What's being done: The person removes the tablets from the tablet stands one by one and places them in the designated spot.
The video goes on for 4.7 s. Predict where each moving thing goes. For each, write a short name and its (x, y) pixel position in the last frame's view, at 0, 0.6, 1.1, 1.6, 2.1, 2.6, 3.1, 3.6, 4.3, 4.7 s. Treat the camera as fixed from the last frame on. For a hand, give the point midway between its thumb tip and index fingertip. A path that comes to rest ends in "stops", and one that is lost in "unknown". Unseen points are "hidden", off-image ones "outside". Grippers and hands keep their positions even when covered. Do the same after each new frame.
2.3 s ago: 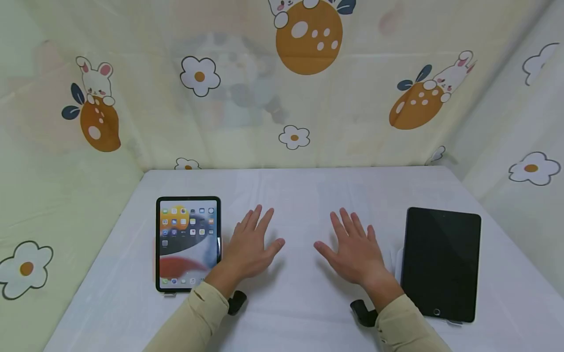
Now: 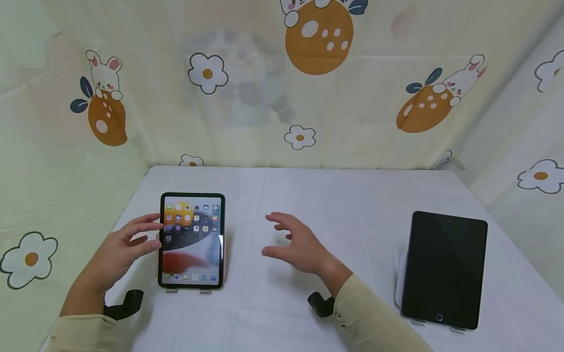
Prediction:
tablet with colorful home screen: (191, 241) (191, 241) (191, 241) (192, 241) (192, 241) (194, 236) (202, 230) (213, 228) (239, 232) (253, 234)
left hand: (176, 230) (181, 227) (186, 227) (188, 225) (189, 223) (190, 219) (197, 214) (207, 211) (232, 216) (245, 216)
right hand: (274, 231) (249, 229) (233, 227) (226, 225) (225, 223) (228, 216) (236, 210) (250, 205) (277, 211) (291, 214)

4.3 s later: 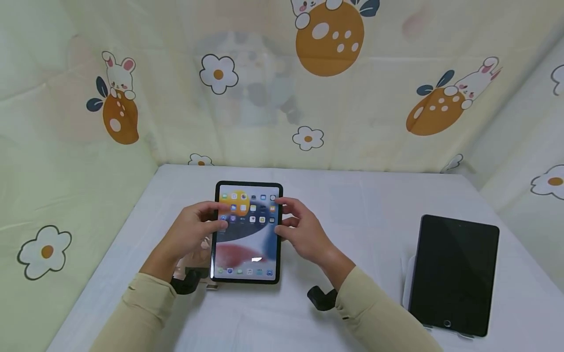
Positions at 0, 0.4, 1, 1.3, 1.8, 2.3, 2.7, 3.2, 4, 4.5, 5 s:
tablet with colorful home screen: (247, 232) (260, 234) (275, 235) (282, 237) (288, 243) (289, 249) (290, 249) (290, 251) (282, 253) (279, 253) (277, 253)
left hand: (240, 215) (253, 216) (266, 215) (272, 214) (278, 218) (279, 224) (280, 225) stops
right hand: (284, 212) (298, 214) (314, 216) (321, 218) (326, 222) (326, 227) (326, 229) (327, 230) (320, 236) (317, 237) (315, 238)

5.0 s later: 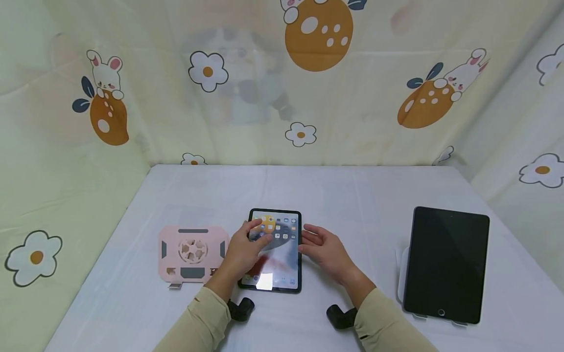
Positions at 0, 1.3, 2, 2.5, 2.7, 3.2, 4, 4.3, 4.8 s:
left hand: (276, 225) (285, 222) (321, 232) (352, 239) (365, 238) (400, 231) (429, 237) (437, 237) (438, 237)
right hand: (310, 233) (312, 229) (366, 230) (445, 246) (470, 245) (509, 240) (489, 236) (485, 235) (481, 235)

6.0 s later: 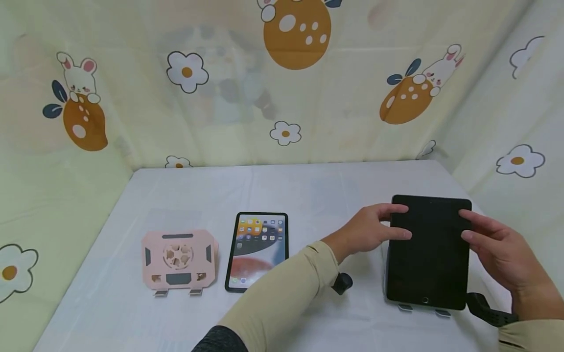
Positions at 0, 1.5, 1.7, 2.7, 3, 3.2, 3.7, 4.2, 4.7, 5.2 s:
tablet with black screen: (428, 251) (350, 237) (344, 237) (323, 244) (322, 245) (322, 245) (322, 245) (320, 248) (321, 250) (320, 252)
left hand: (414, 221) (336, 204) (330, 205) (311, 212) (311, 212) (312, 213) (310, 213) (307, 215) stops
right hand: (463, 217) (385, 206) (377, 206) (354, 212) (354, 214) (354, 215) (351, 214) (350, 215) (347, 220) (345, 224)

